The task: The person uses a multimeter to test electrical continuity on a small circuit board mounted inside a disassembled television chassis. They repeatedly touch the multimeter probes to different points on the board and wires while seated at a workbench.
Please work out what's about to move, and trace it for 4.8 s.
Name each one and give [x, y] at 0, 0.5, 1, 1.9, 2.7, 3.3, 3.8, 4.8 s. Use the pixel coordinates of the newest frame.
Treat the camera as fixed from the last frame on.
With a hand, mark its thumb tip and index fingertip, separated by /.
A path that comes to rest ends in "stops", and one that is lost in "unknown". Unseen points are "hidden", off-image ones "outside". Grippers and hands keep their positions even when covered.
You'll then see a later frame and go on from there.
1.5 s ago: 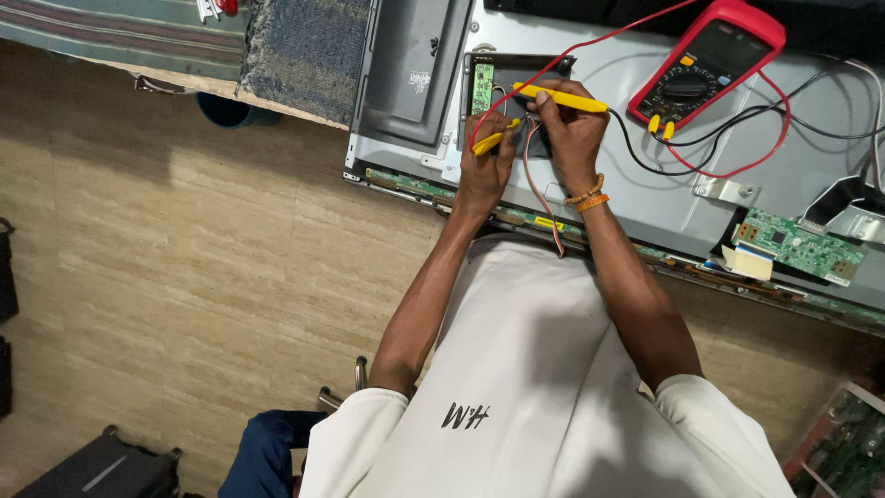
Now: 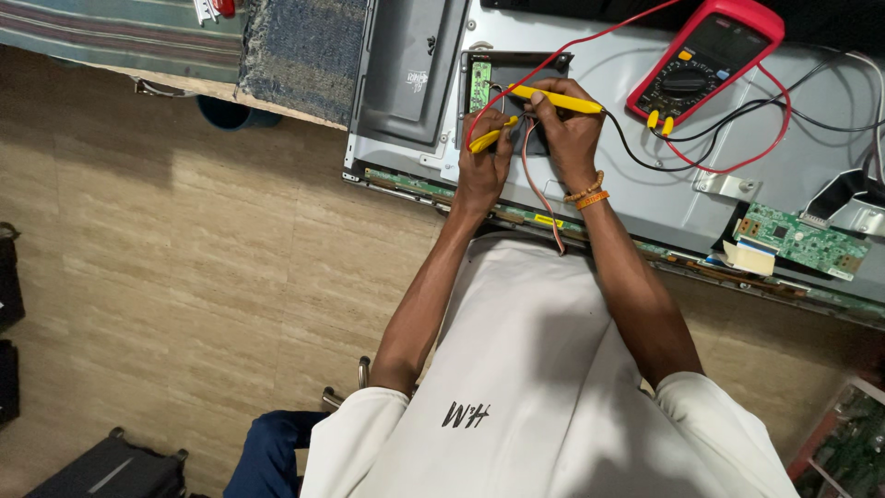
yellow probe with black lead: [555, 98] [557, 98] [570, 130] [551, 141] [549, 142] [549, 141] [548, 142] [560, 106]
right hand: [534, 94]/[535, 87] [539, 93]/[537, 84] [556, 134]/[552, 122] [541, 146]/[538, 126] [539, 149]/[536, 132] [539, 149]/[536, 132] [537, 149]/[535, 132] [541, 105]/[545, 97]

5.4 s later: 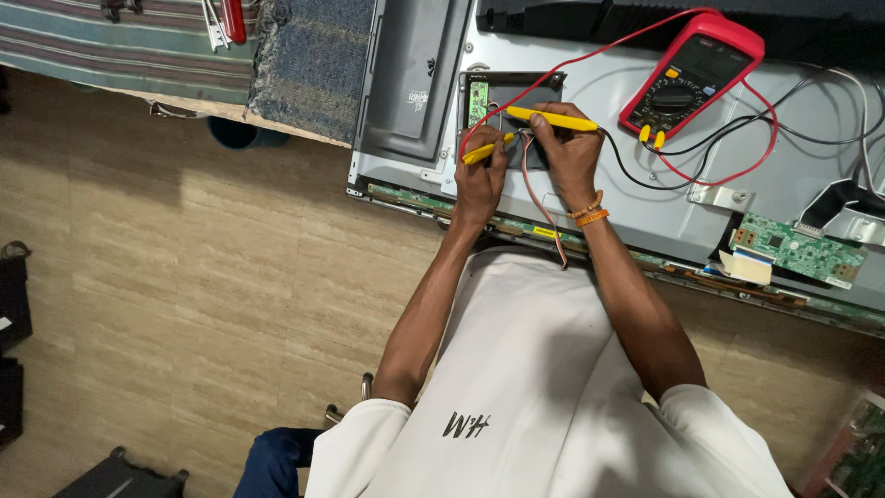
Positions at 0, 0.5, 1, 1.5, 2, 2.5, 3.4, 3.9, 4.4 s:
yellow probe with black lead: [552, 119] [551, 118] [551, 118] [551, 114] [549, 144] stops
right hand: [534, 117]/[537, 107] [532, 118]/[536, 108] [532, 118]/[536, 107] [535, 114]/[536, 103] [538, 150]/[539, 135] [522, 154]/[534, 133] [518, 153]/[532, 133] [518, 151]/[532, 131] [531, 149]/[535, 134]

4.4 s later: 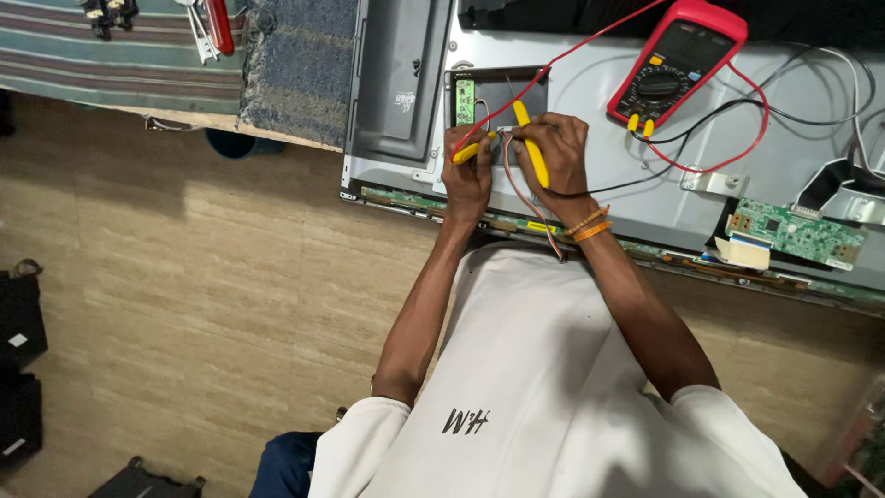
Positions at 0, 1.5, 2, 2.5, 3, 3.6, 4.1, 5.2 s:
yellow probe with black lead: [531, 144] [560, 127] [538, 135] [532, 136] [532, 139] [534, 138] [533, 139] [541, 113]
right hand: [518, 146]/[521, 131] [537, 122]/[538, 112] [525, 136]/[525, 123] [521, 143]/[521, 126] [525, 145]/[523, 126] [525, 142]/[525, 126] [525, 142]/[526, 128] [518, 113]/[525, 109]

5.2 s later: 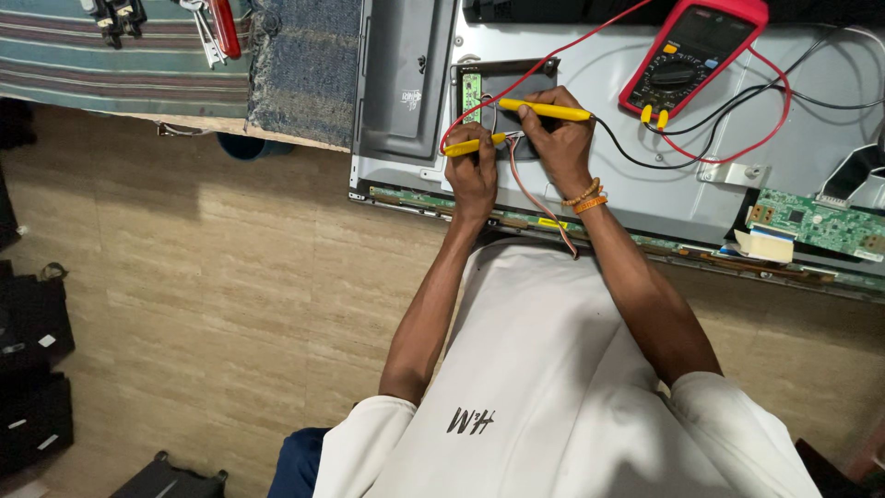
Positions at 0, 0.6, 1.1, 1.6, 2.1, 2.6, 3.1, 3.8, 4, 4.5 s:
yellow probe with red lead: [473, 144] [474, 143] [474, 144] [472, 143] [473, 142] [474, 143] [472, 139] [423, 152] [422, 149] [435, 123]
yellow probe with black lead: [545, 109] [548, 108] [546, 110] [545, 110] [551, 110] [570, 107] [552, 152] [571, 181] [583, 189] [576, 171]
red and white cable with connector: [532, 198] [532, 198] [532, 198] [532, 198] [532, 198] [532, 198] [535, 200] [478, 154] stops
left hand: [487, 136]/[480, 134] [487, 136]/[481, 134] [487, 135]/[482, 134] [487, 135]/[482, 134] [487, 134]/[482, 134] [488, 132]/[485, 134] [485, 130]/[483, 129] [440, 143]/[437, 144] [438, 143]/[436, 143] [447, 114]/[447, 105]
right hand: [521, 110]/[528, 105] [525, 109]/[528, 100] [524, 109]/[528, 101] [525, 110]/[528, 102] [529, 109]/[532, 104] [554, 98]/[549, 96] [528, 159]/[533, 140] [552, 177]/[552, 168] [564, 181]/[567, 163] [550, 159]/[555, 144]

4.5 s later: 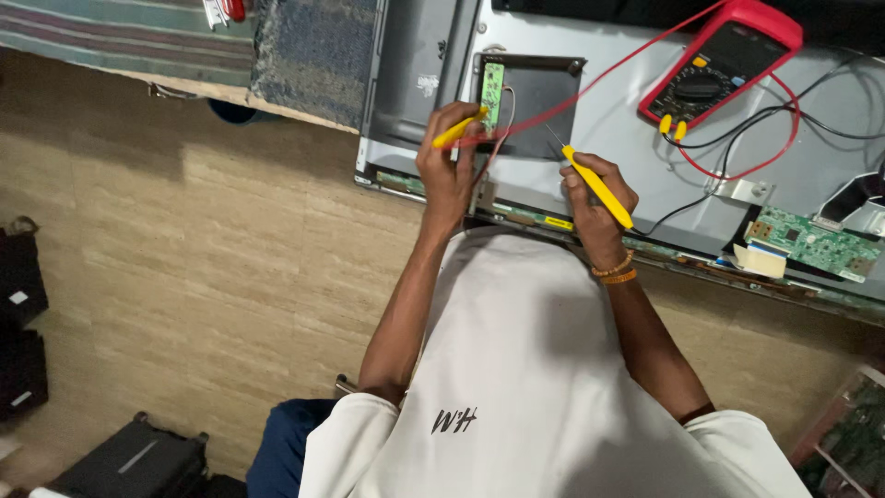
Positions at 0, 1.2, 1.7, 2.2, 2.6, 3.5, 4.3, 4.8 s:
yellow probe with red lead: [458, 129] [444, 46] stops
yellow probe with black lead: [597, 187] [564, 124] [555, 131] [555, 131] [547, 131] stops
left hand: [471, 121]/[471, 109] [471, 49]/[458, 40] [470, 55]/[460, 47] stops
right hand: [572, 173]/[578, 157] [534, 107]/[540, 102] [526, 111]/[536, 103] [525, 112]/[535, 104] [518, 111]/[529, 106] [516, 114]/[524, 110] unknown

